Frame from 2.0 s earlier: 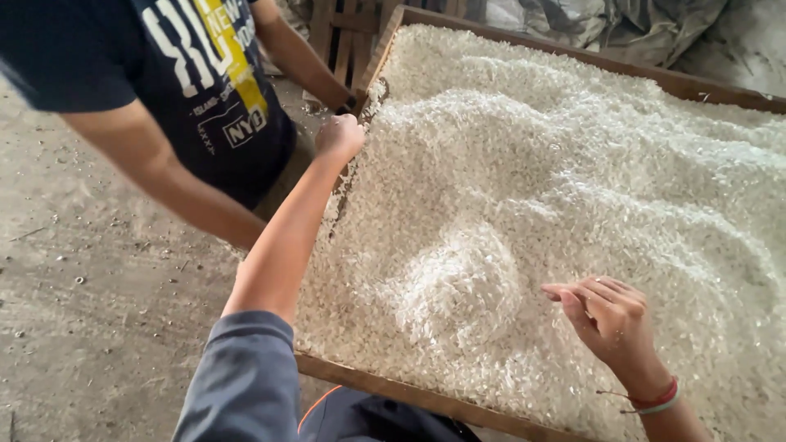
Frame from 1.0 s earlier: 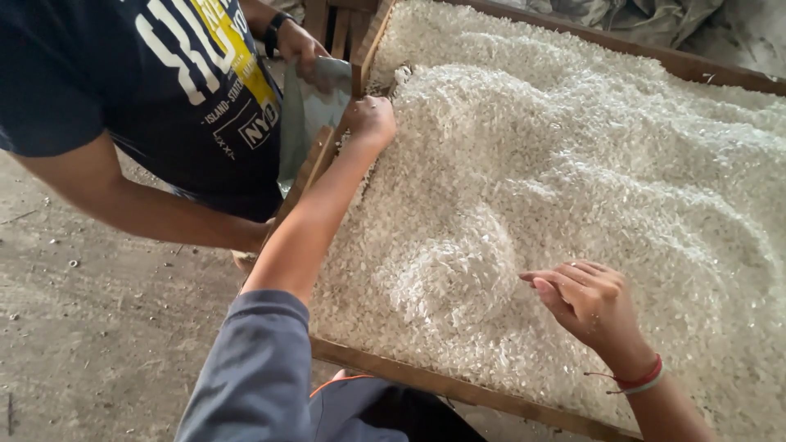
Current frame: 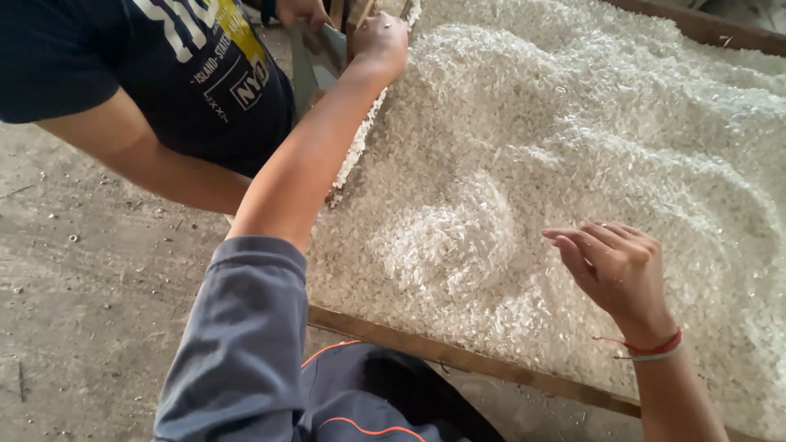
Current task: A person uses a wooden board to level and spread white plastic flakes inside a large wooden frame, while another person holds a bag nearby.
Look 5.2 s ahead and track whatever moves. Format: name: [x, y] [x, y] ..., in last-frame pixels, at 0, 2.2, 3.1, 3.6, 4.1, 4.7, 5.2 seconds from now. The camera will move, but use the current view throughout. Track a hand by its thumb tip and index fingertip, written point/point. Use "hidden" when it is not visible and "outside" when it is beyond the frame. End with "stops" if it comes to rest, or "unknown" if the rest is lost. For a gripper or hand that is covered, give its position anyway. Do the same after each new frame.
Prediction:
dark wooden board: [371, 113] outside [678, 139] [621, 147] [619, 190] [425, 296] [449, 280]
left hand: [386, 53]/[390, 44] [700, 18]/outside [259, 195]/[285, 184] [220, 238]/[245, 231] [196, 249]/[204, 247] [270, 275]/[281, 265] [295, 257]/[290, 264]
right hand: [554, 238]/[547, 240] outside unknown

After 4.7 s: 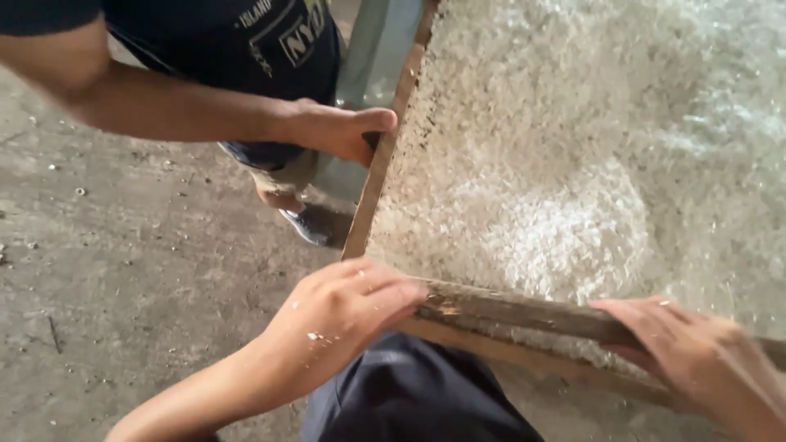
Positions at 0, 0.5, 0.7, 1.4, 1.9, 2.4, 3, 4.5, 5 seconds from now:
dark wooden board: [577, 323] [593, 299] [606, 272] [608, 205] [616, 179] [618, 148] [627, 122] [594, 116] [588, 113]
left hand: [415, 311]/[421, 295] [416, 273]/[417, 286] [433, 245]/[439, 252] [437, 194]/[477, 190] [476, 147]/[499, 148] [499, 115]/[520, 109] [497, 96]/[533, 60] [538, 171]/[523, 98] [540, 150]/[519, 77]
right hand: [629, 349]/[602, 302] [616, 330]/[603, 279] [640, 296]/[618, 259] [653, 232]/[650, 194] [660, 203]/[671, 161] [680, 176]/[682, 129] [679, 146]/[681, 99] unknown

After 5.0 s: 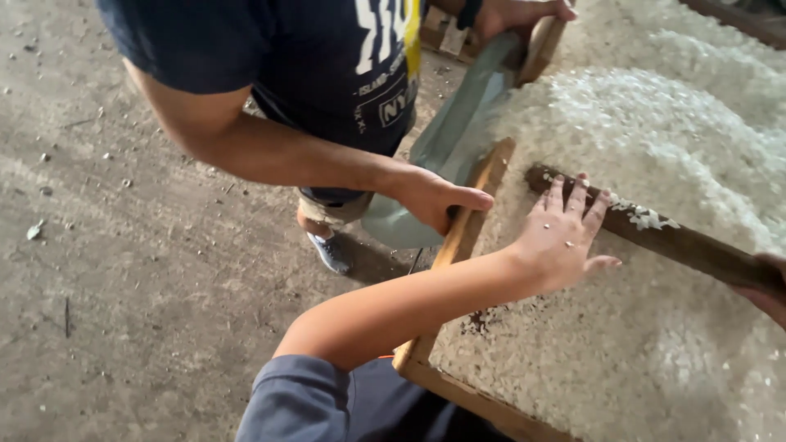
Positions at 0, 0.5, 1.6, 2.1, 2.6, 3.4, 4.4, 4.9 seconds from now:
dark wooden board: [673, 239] [756, 262] [621, 198] [595, 194] [640, 314] [650, 395] [643, 283] [644, 261]
left hand: [619, 261]/[606, 191] [616, 319]/[622, 251] [553, 314]/[556, 256] [552, 313]/[554, 252] [502, 290]/[492, 286] [488, 342]/[505, 354] [534, 217]/[597, 200] [542, 175]/[607, 169]

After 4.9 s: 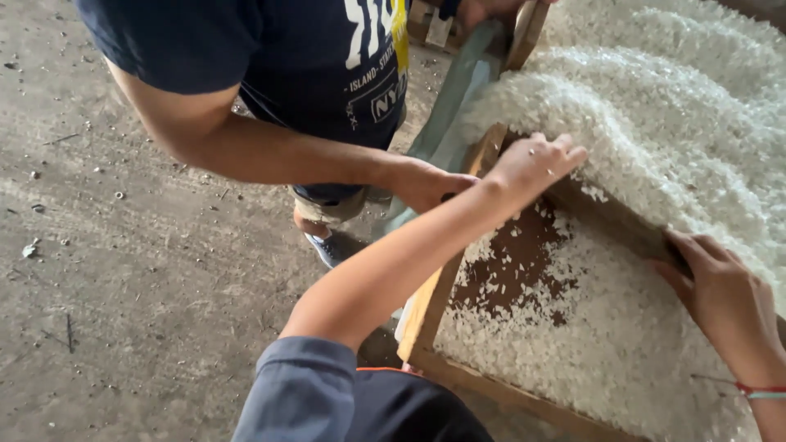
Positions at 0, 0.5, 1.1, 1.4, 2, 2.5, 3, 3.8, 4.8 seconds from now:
dark wooden board: [632, 231] [743, 310] [704, 149] [684, 129] [647, 112] [660, 113] [671, 234] [673, 193] [718, 244]
left hand: [528, 152]/[592, 141] [625, 297]/[644, 288] [592, 241]/[624, 230] [580, 232]/[612, 217] [568, 217]/[591, 207] [568, 218]/[588, 211] [542, 296]/[563, 279] [564, 198]/[594, 187] [604, 195]/[640, 176]
right hand: [657, 266]/[668, 233] outside/[783, 291] [722, 150]/[703, 129] [707, 129]/[682, 115] [664, 112]/[640, 101] [681, 107]/[649, 94] [710, 232]/[675, 212] [715, 210]/[708, 177] [761, 289]/[778, 252]

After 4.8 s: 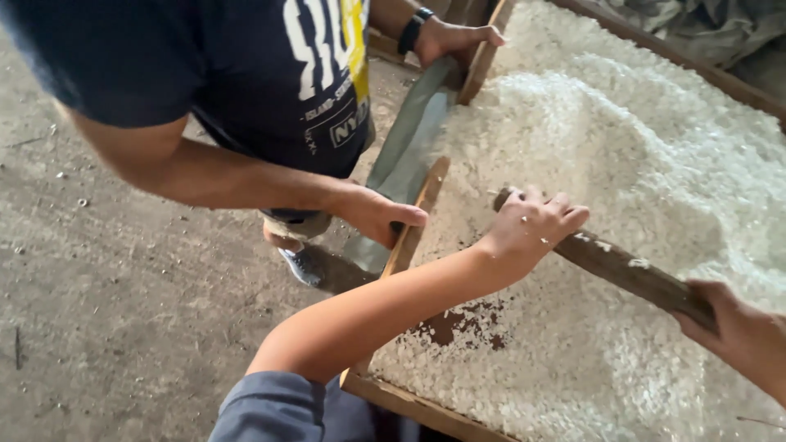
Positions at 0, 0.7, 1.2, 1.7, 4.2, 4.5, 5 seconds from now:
dark wooden board: [639, 276] [652, 120] [624, 138] [609, 174] outside outside outside
left hand: [539, 228]/[568, 213] [518, 258]/[522, 208] [512, 261]/[517, 211] [512, 267]/[521, 216] [579, 305]/[576, 300] [745, 395]/[718, 377] outside
right hand: [680, 317]/[694, 283] [661, 151]/[688, 151] [639, 170]/[658, 162] [619, 201]/[633, 182] outside outside [777, 318]/outside

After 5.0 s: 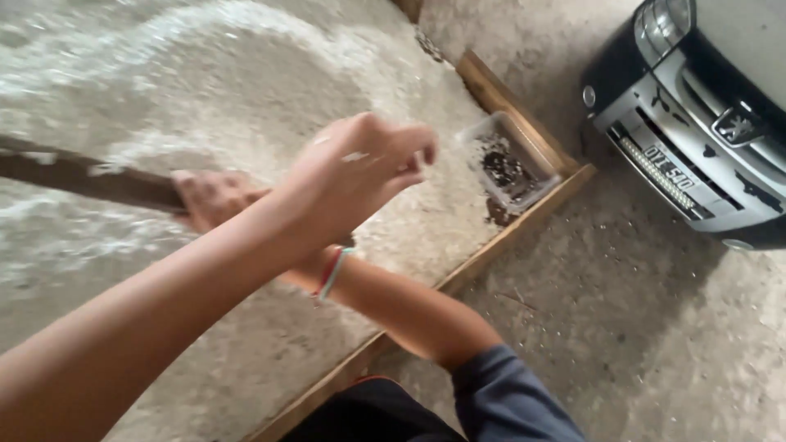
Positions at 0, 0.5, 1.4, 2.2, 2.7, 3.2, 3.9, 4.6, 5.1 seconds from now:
dark wooden board: [135, 188] [277, 124] [423, 72] [427, 69] [419, 72] [423, 77] [483, 76] [360, 96] [479, 129]
left hand: [427, 178]/[421, 166] [649, 228]/[666, 233] [281, 172]/[274, 175] [262, 165]/[265, 167] [275, 172]/[276, 163] [287, 175]/[286, 165] [341, 172]/[337, 164] [649, 181]/[640, 177] outside
right hand: [179, 217]/[179, 178] [388, 159]/[400, 135] [448, 123]/[466, 105] [449, 121]/[468, 102] [446, 122]/[462, 105] [444, 122]/[462, 102] [489, 95]/[494, 91] [398, 156]/[411, 125] [496, 173]/[506, 153]

